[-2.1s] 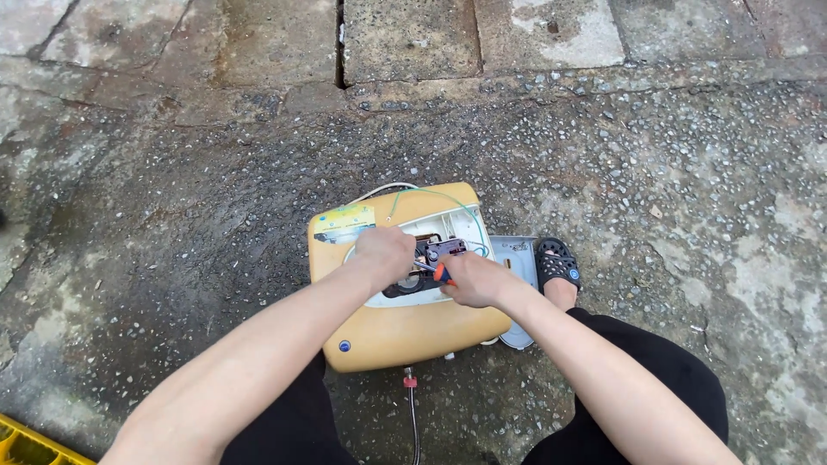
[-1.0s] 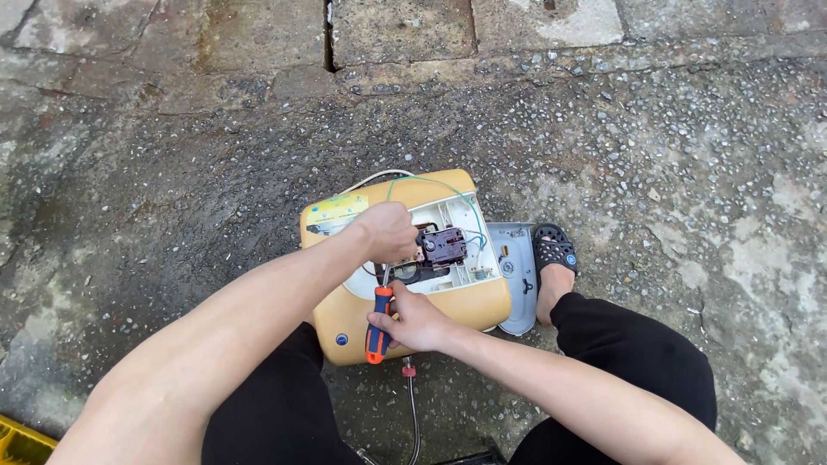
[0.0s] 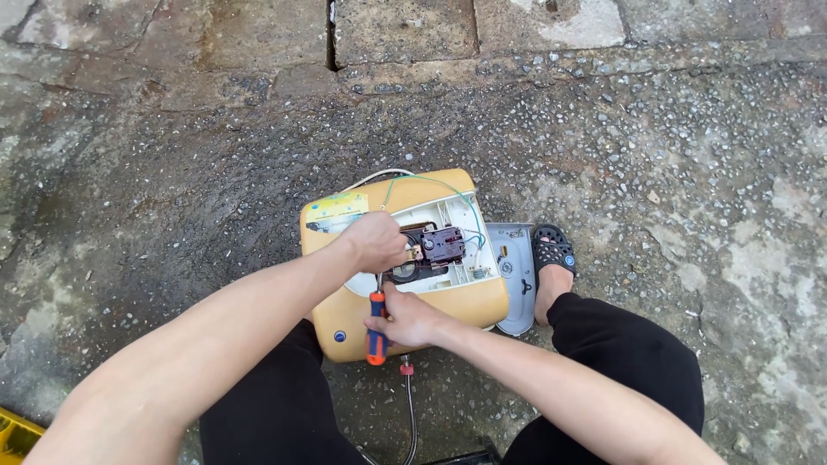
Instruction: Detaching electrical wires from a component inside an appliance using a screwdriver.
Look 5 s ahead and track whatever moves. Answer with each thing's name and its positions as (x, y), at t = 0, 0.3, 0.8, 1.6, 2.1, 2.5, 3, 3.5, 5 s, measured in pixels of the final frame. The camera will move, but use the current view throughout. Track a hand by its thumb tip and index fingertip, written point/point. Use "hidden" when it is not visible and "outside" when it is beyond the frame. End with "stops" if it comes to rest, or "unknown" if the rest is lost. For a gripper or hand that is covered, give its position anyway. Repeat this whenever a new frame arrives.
orange and blue screwdriver: (377, 318) (389, 316) (427, 274) (385, 317) (384, 314) (403, 311) (425, 270) (407, 309) (390, 318)
left hand: (394, 250)/(384, 254) (393, 250)/(384, 254) (392, 247)/(387, 253) (397, 246)/(384, 251) (410, 247)/(396, 249) (399, 243)/(388, 249) (392, 251)/(386, 257) (402, 235)/(392, 242) (397, 248)/(385, 253)
right hand: (370, 319)/(385, 306) (381, 320)/(391, 308) (427, 287)/(428, 278) (373, 314)/(387, 299) (372, 310)/(388, 301) (392, 309)/(404, 300) (423, 282)/(422, 271) (391, 312)/(403, 289) (385, 316)/(400, 306)

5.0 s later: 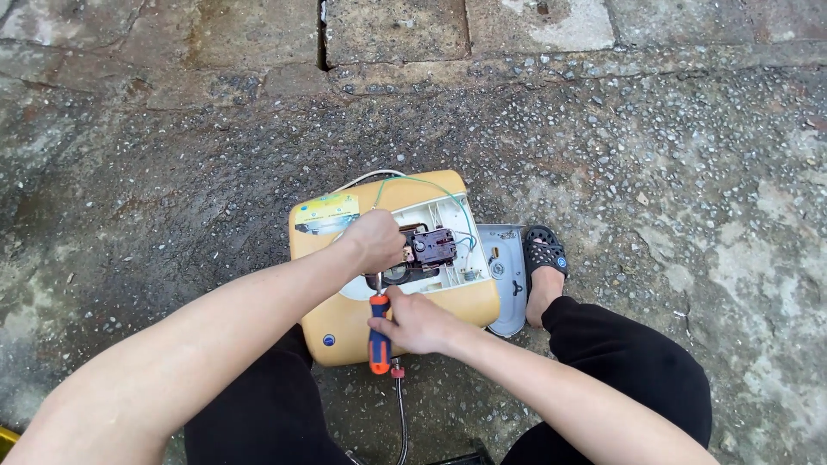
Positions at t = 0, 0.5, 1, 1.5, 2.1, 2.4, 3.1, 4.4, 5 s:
orange and blue screwdriver: (380, 322) (364, 310) (361, 310) (353, 299) (385, 314) (432, 275) (365, 313) (427, 281) (373, 317)
right hand: (375, 319)/(390, 309) (359, 307)/(370, 299) (357, 307)/(363, 300) (350, 292)/(353, 290) (368, 297)/(373, 316) (425, 286)/(438, 280) (354, 322)/(365, 308) (423, 292)/(426, 279) (363, 308)/(377, 301)

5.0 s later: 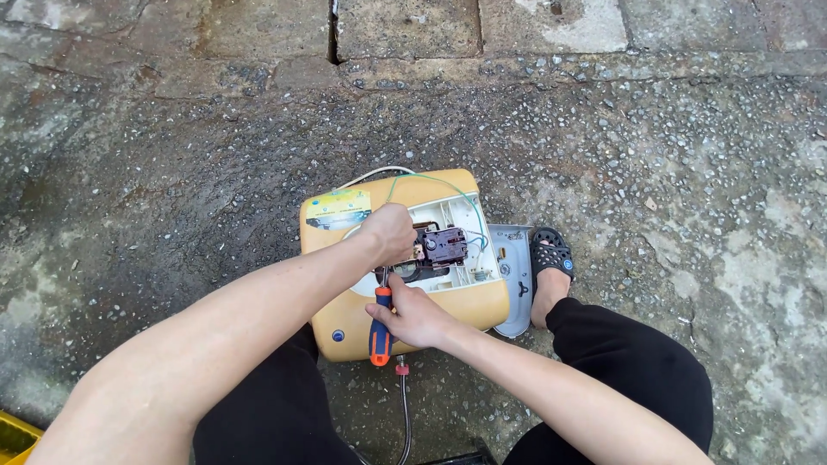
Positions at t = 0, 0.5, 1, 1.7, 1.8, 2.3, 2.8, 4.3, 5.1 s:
orange and blue screwdriver: (382, 314) (368, 306) (372, 307) (400, 312) (416, 278) (393, 319) (382, 314) (376, 317) (413, 307)
left hand: (397, 243)/(384, 245) (402, 242)/(388, 244) (393, 235)/(381, 238) (392, 251)/(384, 248) (397, 259)/(390, 263) (395, 248)/(381, 251) (398, 245)/(382, 246) (394, 248)/(380, 250) (406, 238)/(402, 240)
right hand: (372, 304)/(386, 298) (363, 296)/(375, 293) (363, 294)/(373, 293) (389, 303)/(394, 291) (430, 295)/(428, 284) (383, 313)/(393, 299) (370, 304)/(384, 294) (375, 311)/(378, 297) (408, 303)/(416, 293)

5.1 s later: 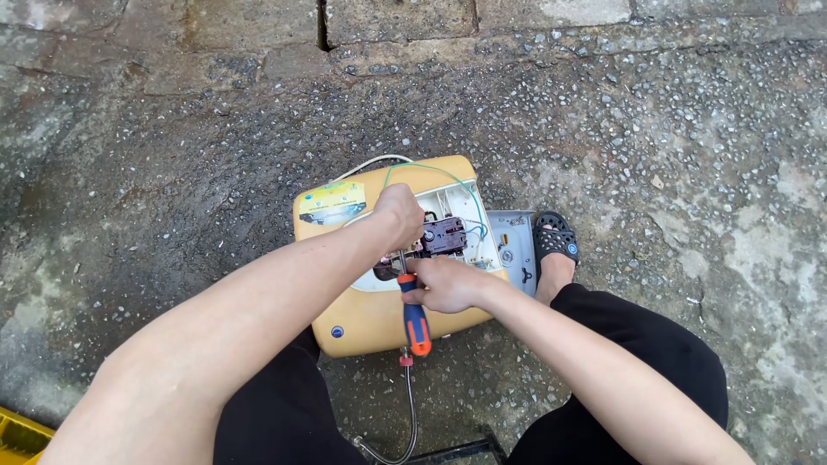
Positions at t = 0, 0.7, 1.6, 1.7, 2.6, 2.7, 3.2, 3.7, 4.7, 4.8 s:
orange and blue screwdriver: (411, 301) (442, 251) (300, 255) (308, 267) (382, 307) (385, 307) (391, 305) (444, 249) (408, 310) (434, 287)
left hand: (403, 229)/(399, 231) (397, 236)/(393, 240) (240, 273)/(249, 294) (239, 280)/(243, 299) (389, 231)/(375, 237) (397, 232)/(383, 237) (404, 233)/(392, 235) (394, 240)/(387, 245) stops
right hand: (406, 297)/(414, 286) (452, 252)/(442, 245) (417, 251)/(411, 243) (416, 251)/(414, 243) (370, 342)/(387, 336) (374, 338)/(390, 334) (379, 337)/(395, 334) (466, 265)/(461, 245) (397, 330)/(413, 310) (442, 308)/(440, 291)

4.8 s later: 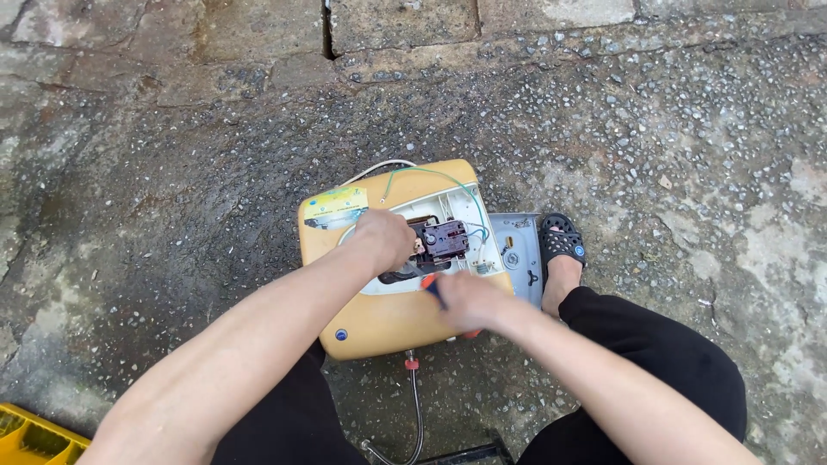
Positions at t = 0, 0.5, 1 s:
orange and blue screwdriver: (437, 291) (418, 256) (403, 285)
small steel wrench: hidden (371, 254) (351, 288)
left hand: (396, 244)/(393, 251) (373, 261)/(379, 251) (346, 293)/(336, 289)
right hand: (444, 311)/(443, 294) (431, 268)/(424, 259) (463, 208)/(467, 200)

